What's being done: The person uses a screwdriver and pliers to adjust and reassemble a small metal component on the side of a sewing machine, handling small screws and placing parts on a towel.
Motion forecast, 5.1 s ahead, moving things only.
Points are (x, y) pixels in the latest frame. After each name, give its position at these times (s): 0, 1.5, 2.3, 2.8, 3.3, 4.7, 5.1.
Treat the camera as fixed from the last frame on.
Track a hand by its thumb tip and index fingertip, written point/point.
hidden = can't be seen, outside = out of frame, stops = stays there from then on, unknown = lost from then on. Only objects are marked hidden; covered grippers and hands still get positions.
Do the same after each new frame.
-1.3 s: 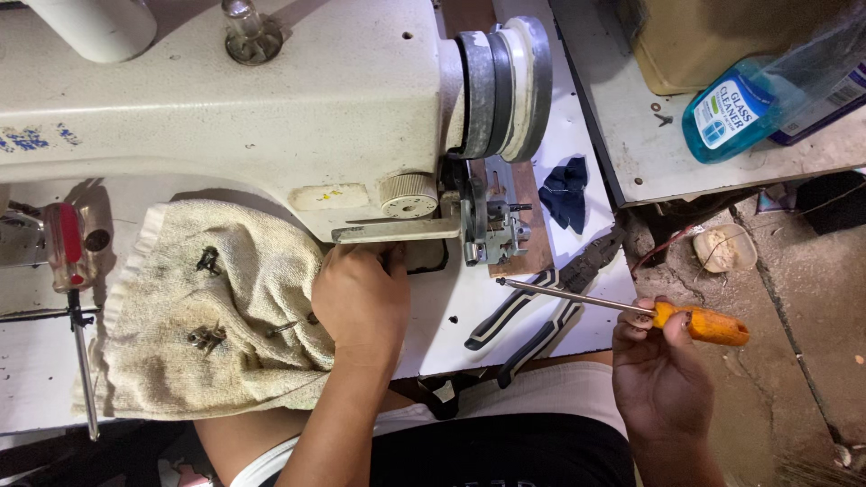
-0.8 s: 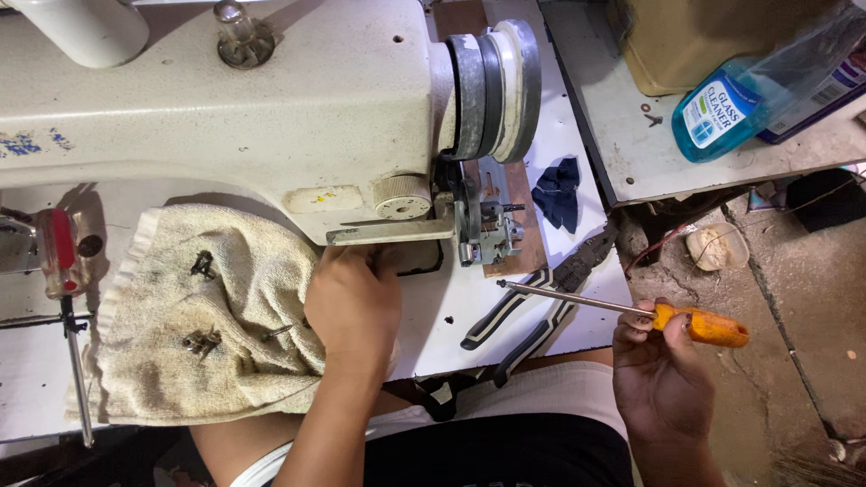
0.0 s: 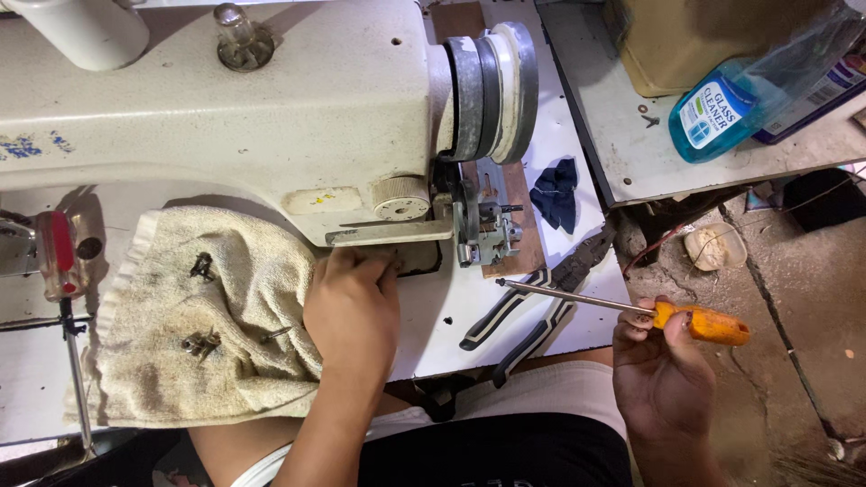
orange-handled screwdriver: (658, 314) (653, 315) (657, 320) (653, 322) (655, 322) (683, 316) (724, 305)
black and white pliers: (545, 298) (545, 298) (545, 298) (545, 298) (545, 298) (563, 282) (580, 267)
small dark screw: (501, 281) (495, 283) (503, 287) (499, 292) (495, 294) (565, 273) (613, 244)
left hand: (391, 272)/(385, 262) (376, 271)/(361, 258) (481, 293)/(475, 286) (489, 301)/(477, 275) (492, 301)/(483, 278) (551, 343)/(541, 295) (579, 320)/(572, 278)
right hand: (680, 314)/(671, 306) (676, 315)/(663, 306) (679, 321)/(663, 311) (676, 323)/(657, 311) (676, 324)/(660, 311) (710, 317)/(690, 309) (758, 309)/(741, 300)

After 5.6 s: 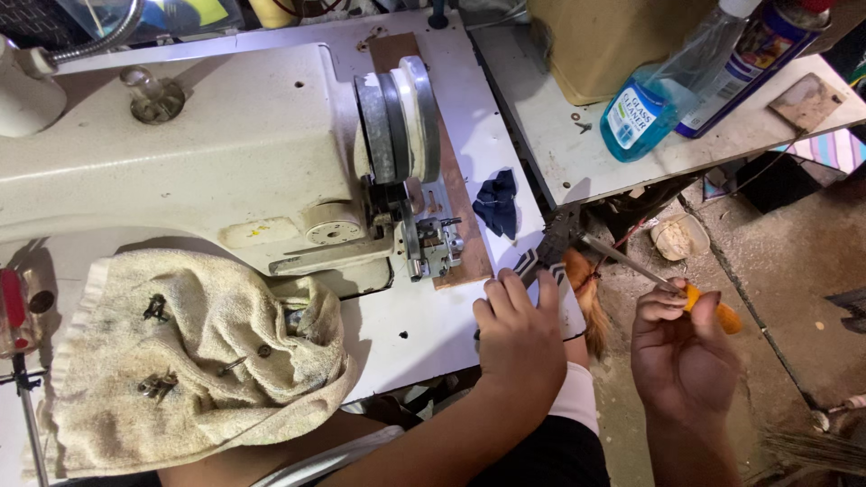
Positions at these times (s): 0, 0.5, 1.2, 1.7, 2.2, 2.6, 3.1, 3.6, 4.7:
orange-handled screwdriver: (687, 296) (772, 297) (762, 292) (642, 303) (638, 309) (634, 311) (651, 308) stops
black and white pliers: (545, 260) (550, 161) (559, 137) stops
metal bobbin winder assembly: (430, 243) (430, 243) (430, 243) (430, 243) (441, 249) (448, 246) (449, 241) (454, 245) (457, 244)
small dark screw: (583, 237) (678, 218) (683, 215) (539, 259) (530, 275) (523, 281) (539, 272) stops
left hand: (541, 313)/(532, 270) (587, 183)/(550, 185) (603, 188)/(578, 160) (426, 288)/(394, 284) (430, 289)/(410, 296) (442, 287)/(420, 296) (426, 274)/(421, 298) (435, 276)/(430, 307) (440, 275)/(442, 294)
right hand: (718, 297)/(696, 285) (811, 306)/(782, 290) (800, 298)/(774, 291) (669, 300)/(654, 296) (666, 305)/(641, 297) (663, 307)/(637, 300) (681, 306)/(654, 297) stops

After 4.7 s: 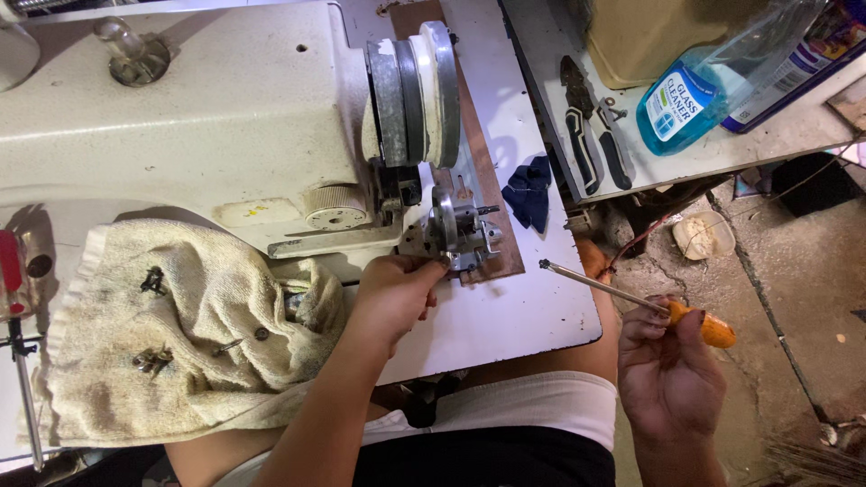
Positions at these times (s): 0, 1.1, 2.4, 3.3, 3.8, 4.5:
orange-handled screwdriver: (671, 313) (661, 310) (659, 309) (660, 310) (649, 308) (633, 305)
small dark screw: (544, 264) (536, 269) (530, 270) (521, 270) (485, 259) (472, 262)
right hand: (705, 314)/(675, 301) (693, 310)/(666, 298) (692, 310)/(663, 297) (691, 311)/(662, 298) (673, 312)/(659, 296) (646, 310)/(646, 292)

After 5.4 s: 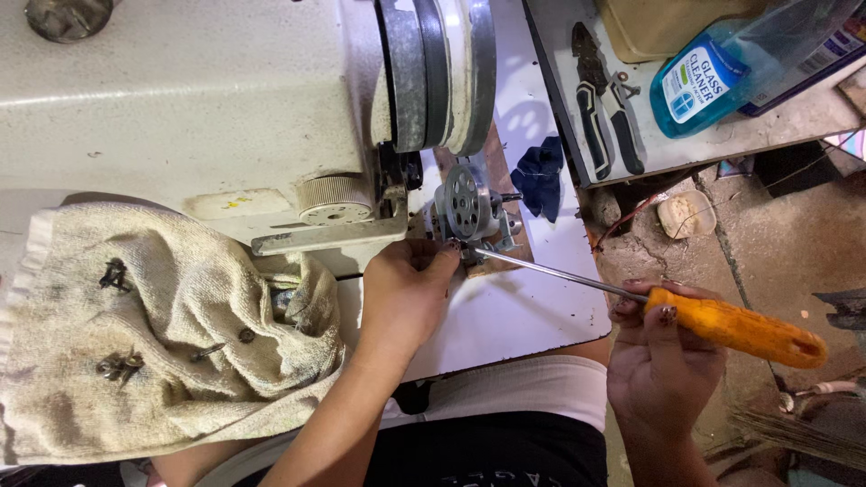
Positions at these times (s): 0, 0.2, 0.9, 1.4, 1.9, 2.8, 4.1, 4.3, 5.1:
orange-handled screwdriver: (652, 302) (651, 306) (639, 298) (584, 181) (573, 177) (581, 181) (552, 187) (557, 187) (563, 197)
right hand: (662, 307)/(669, 298) (659, 316)/(674, 303) (676, 316)/(677, 276) (558, 186)/(600, 145) (574, 154)/(602, 51) (597, 156)/(657, 88) (668, 95)/outside (683, 76)/outside (677, 59)/outside

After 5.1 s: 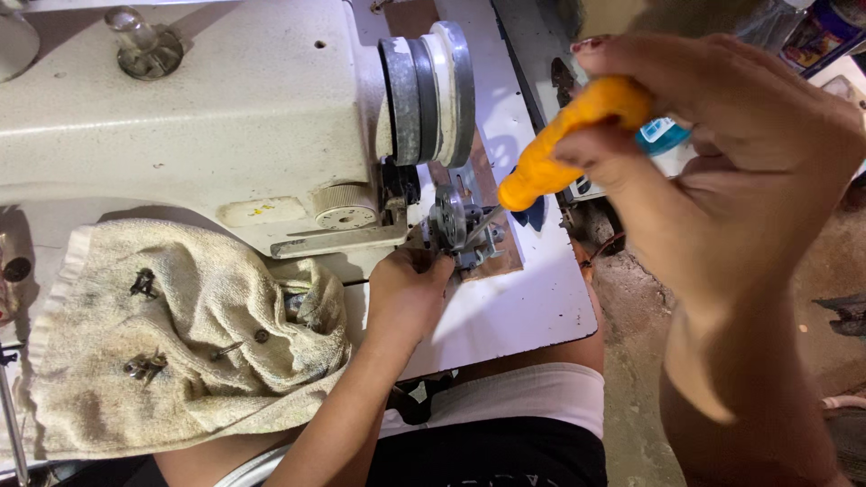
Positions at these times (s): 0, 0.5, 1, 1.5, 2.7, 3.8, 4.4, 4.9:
orange-handled screwdriver: (518, 192) (512, 186) (513, 181) (494, 188) (503, 194) (478, 211) (481, 205) (515, 208)
right hand: (583, 94)/(595, 43) (557, 117)/(596, 52) (600, 120)/(595, 48) (539, 133)/(601, 29) (576, 94)/(591, 25) (536, 131)/(511, 81) (541, 141)/(573, 78) (617, 119)/(635, 79)

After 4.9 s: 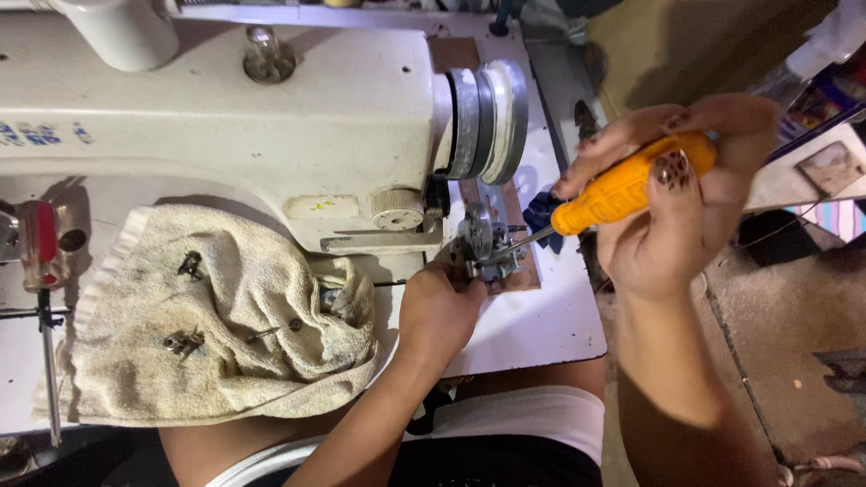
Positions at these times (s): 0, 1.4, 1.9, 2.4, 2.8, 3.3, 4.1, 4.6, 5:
orange-handled screwdriver: (571, 218) (555, 219) (552, 238) (550, 251) (549, 259) (629, 319) (622, 301) (655, 320) (649, 321)
left hand: (478, 284)/(463, 282) (476, 273)/(467, 288) (468, 272)/(468, 289) (468, 270)/(463, 284) (481, 277)/(472, 291) (475, 271)/(467, 285) (476, 271)/(473, 291) (478, 268)/(475, 298) (479, 269)/(480, 295)
right hand: (668, 151)/(685, 122) (690, 127)/(654, 130) unknown

